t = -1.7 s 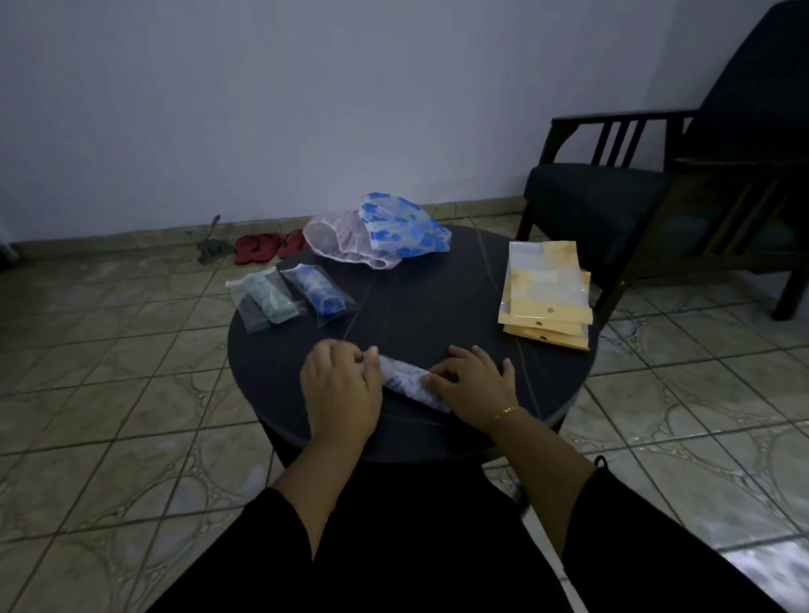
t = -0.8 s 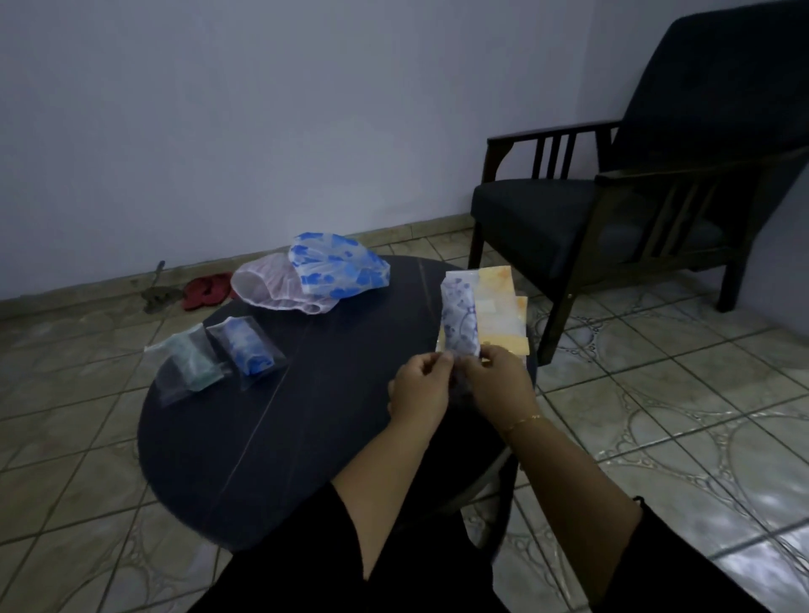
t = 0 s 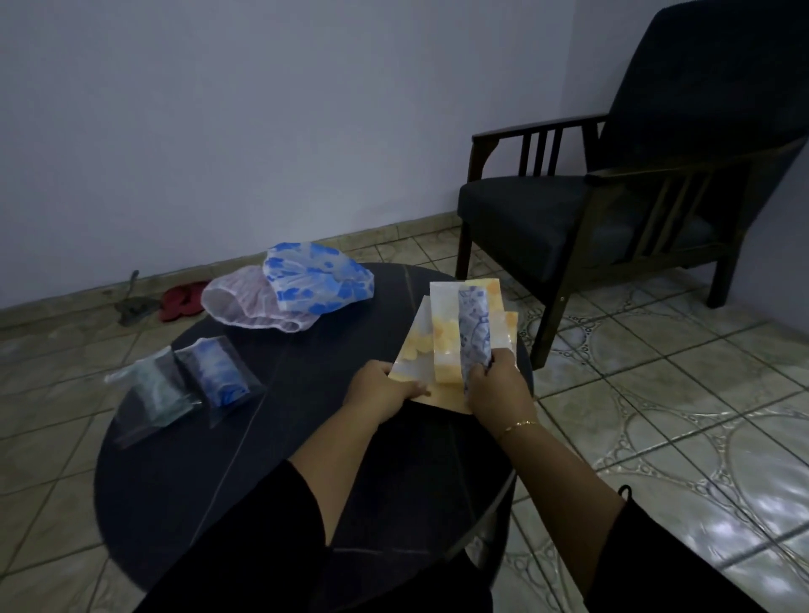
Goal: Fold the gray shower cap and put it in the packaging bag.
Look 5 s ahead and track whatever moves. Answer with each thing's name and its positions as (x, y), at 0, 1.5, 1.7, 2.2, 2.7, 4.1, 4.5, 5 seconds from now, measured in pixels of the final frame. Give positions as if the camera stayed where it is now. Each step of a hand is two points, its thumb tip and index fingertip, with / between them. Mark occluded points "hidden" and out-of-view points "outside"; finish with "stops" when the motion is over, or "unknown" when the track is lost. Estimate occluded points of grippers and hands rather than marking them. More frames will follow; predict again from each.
gray patterned shower cap: (474, 331) (366, 405) (386, 415) (364, 434) (353, 448) (367, 472) (363, 475) (349, 487)
clear packaging bag with yellow header and barcode: (417, 354) (270, 433) (280, 442) (247, 484) (231, 511) (216, 497) (211, 501) (219, 501)
left hand: (425, 385)/(411, 377) (213, 428)/(245, 403) (217, 477)/(237, 461) (213, 509)/(240, 507) (277, 479)/(283, 457) (319, 488)/(297, 436) (330, 497)/(303, 434) (345, 509)/(323, 431)
right hand: (481, 361)/(484, 363) (370, 428)/(369, 438) (387, 434)/(389, 456) (375, 455)/(375, 481) (389, 462)/(383, 454) (395, 458)/(382, 441) (393, 456)/(373, 447) (365, 463)/(350, 456)

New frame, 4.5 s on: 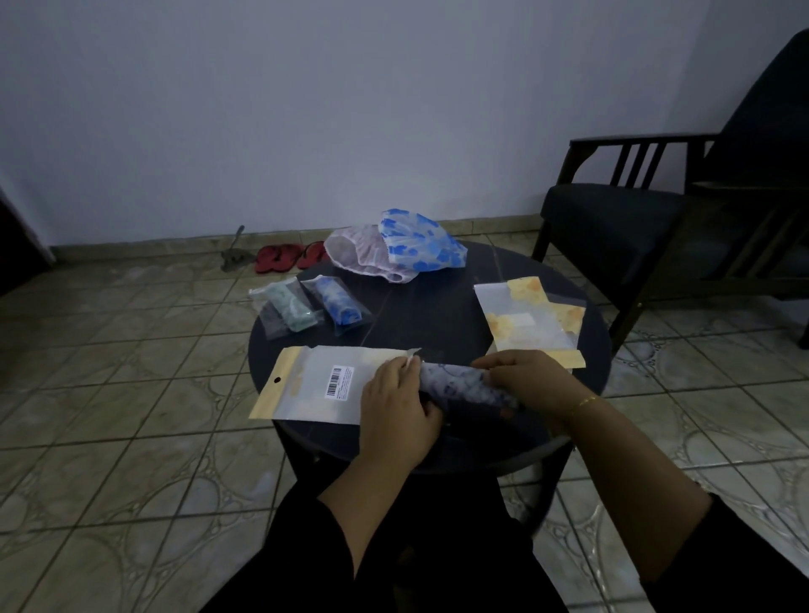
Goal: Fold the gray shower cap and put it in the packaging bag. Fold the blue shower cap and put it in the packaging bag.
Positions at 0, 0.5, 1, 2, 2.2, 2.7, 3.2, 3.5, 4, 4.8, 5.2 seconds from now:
gray patterned shower cap: (463, 386) (448, 395) (435, 381) hidden hidden hidden hidden hidden hidden hidden hidden
clear packaging bag with yellow header and barcode: (339, 384) (345, 383) (340, 386) (355, 355) (384, 328) (346, 275) (348, 267) (362, 264) (364, 245) (355, 272) (355, 272)
blue floral shower cap: (421, 241) (421, 241) (421, 241) (421, 241) (421, 241) (421, 241) (416, 236) (431, 237) (449, 207) (416, 332) (414, 357)
left hand: (431, 400)/(413, 351) (443, 410)/(431, 349) (460, 406)/(417, 331) (433, 393)/(405, 333) (408, 365)/(386, 338) (356, 283)/(349, 275) (354, 285)/(349, 278) (362, 283)/(363, 278) (399, 262)/(400, 261) (417, 311)/(432, 324) (412, 339)/(421, 344)
right hand: (491, 374)/(472, 367) (465, 377)/(450, 373) (433, 379)/(430, 385) (449, 363)/(443, 362) (471, 348)/(454, 345) (419, 285)/(422, 288) (414, 264)/(424, 242) (431, 258)/(437, 256) (487, 201)/(485, 207) (420, 290)/(413, 329) (427, 316)/(414, 338)

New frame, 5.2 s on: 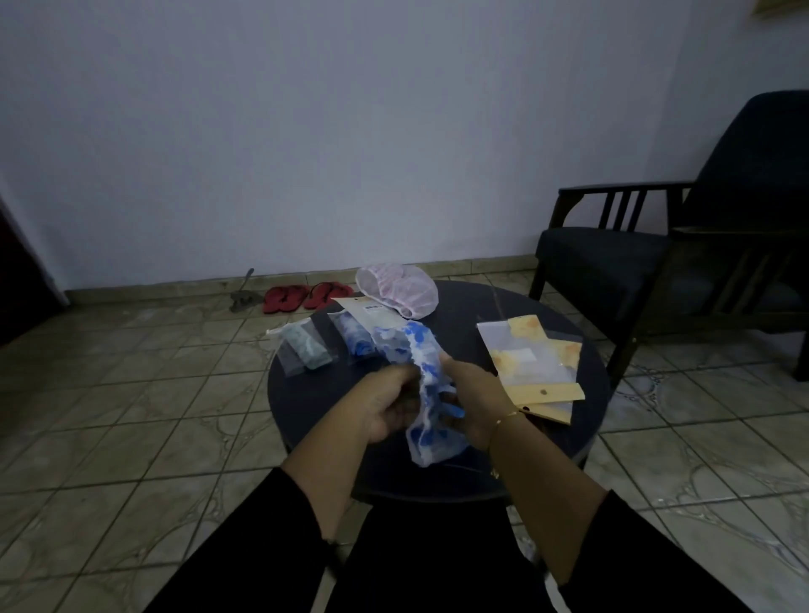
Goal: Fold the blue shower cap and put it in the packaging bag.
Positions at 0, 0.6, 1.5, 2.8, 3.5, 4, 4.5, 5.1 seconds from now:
blue floral shower cap: (426, 391) (426, 392) (416, 429) (412, 482) (408, 465) (409, 470) (408, 466) (408, 483)
left hand: (424, 374)/(432, 379) (426, 378)/(430, 396) (315, 417)/(321, 408) (363, 370)/(366, 388) (320, 391)/(319, 398) (407, 350)/(400, 336) (374, 350)/(362, 379) (370, 381)/(372, 366)
right hand: (437, 352)/(426, 373) (443, 356)/(444, 380) (510, 399)/(508, 407) (430, 415)/(453, 421) (464, 368)/(468, 401) (455, 398)/(443, 385) (456, 403)/(464, 421) (474, 398)/(490, 422)

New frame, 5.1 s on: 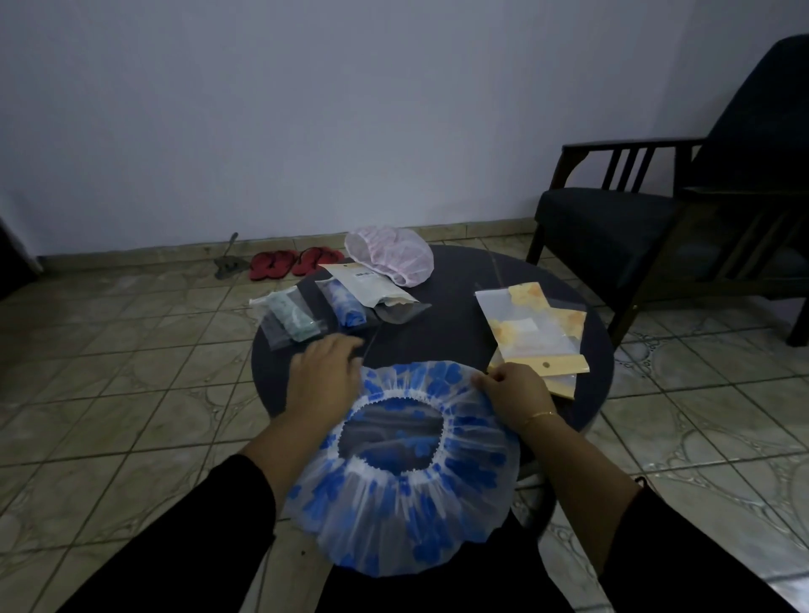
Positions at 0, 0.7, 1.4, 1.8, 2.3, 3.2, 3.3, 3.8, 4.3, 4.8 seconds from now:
blue floral shower cap: (403, 461) (402, 464) (418, 471) (426, 470) (423, 471) (398, 481) (396, 478) (386, 460) (400, 440) (408, 441)
left hand: (362, 355)/(363, 338) (365, 362)/(337, 392) (353, 367)/(357, 350) (394, 379)/(398, 375) (392, 349)/(370, 366) (415, 404)/(415, 373) (414, 402)/(412, 370) (408, 380)/(417, 351) (382, 376)/(371, 392) (389, 473)/(374, 384)
right hand: (473, 372)/(491, 398) (464, 391)/(466, 381) (475, 365)/(484, 362) (476, 353)/(489, 381) (477, 376)/(476, 369) (431, 410)/(444, 372) (430, 406)/(445, 366) (434, 389)/(436, 360) (443, 403)/(466, 373) (431, 416)/(456, 372)

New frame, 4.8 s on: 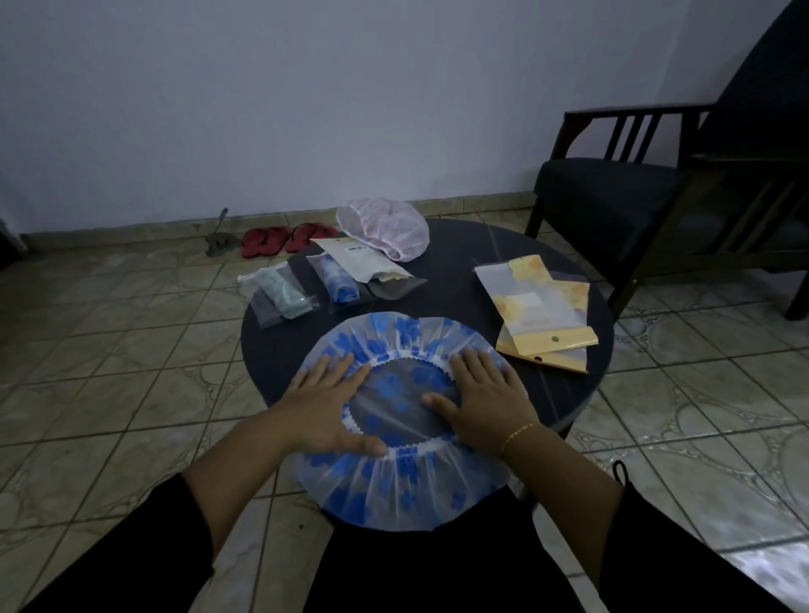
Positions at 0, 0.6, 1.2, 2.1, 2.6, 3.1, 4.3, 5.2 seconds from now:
blue floral shower cap: (402, 418) (394, 398) (395, 396) (410, 382) (416, 394) (421, 392) stops
left hand: (382, 451)/(367, 361) (386, 420)/(354, 351) (309, 396)/(334, 381) (312, 382)/(289, 416) (323, 378)/(302, 409) (429, 412)/(428, 382) (429, 408)/(409, 355) (386, 385)/(388, 369)
right hand: (426, 393)/(452, 348) (418, 370)/(429, 334) (460, 379)/(455, 372) (503, 374)/(515, 395) (501, 372)/(517, 390) (449, 383)/(444, 368) (473, 402)/(477, 361) (487, 439)/(449, 397)

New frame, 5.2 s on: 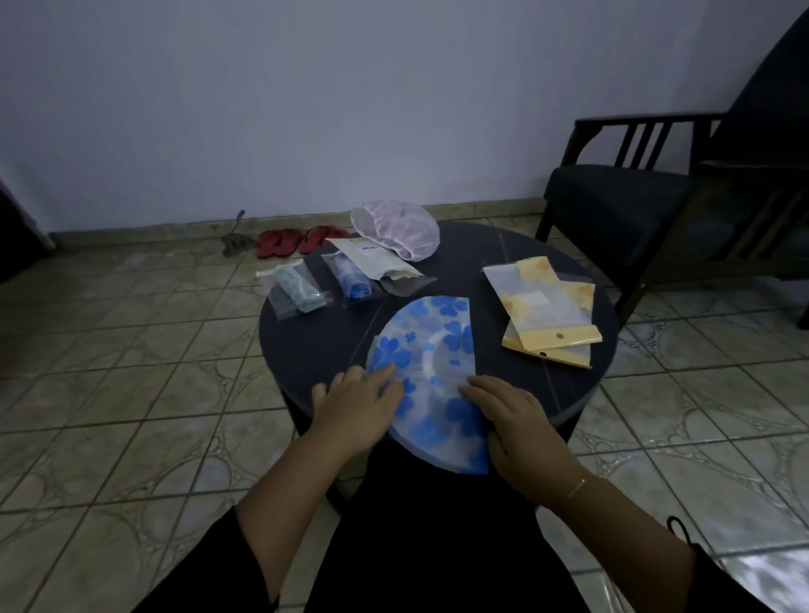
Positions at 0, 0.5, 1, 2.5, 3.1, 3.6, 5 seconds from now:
blue floral shower cap: (434, 378) (434, 375) (434, 368) (435, 357) stops
left hand: (395, 374)/(397, 359) (421, 461)/(433, 440) (443, 437)/(438, 431) (429, 388)/(408, 411) (434, 413)/(440, 391) (434, 388)/(403, 400) (415, 374)/(395, 377)
right hand: (491, 426)/(454, 386) (475, 460)/(463, 436) (474, 436)/(466, 423) (480, 390)/(487, 406) (468, 413)/(467, 387) (466, 373)/(481, 393) (469, 370)/(483, 390)

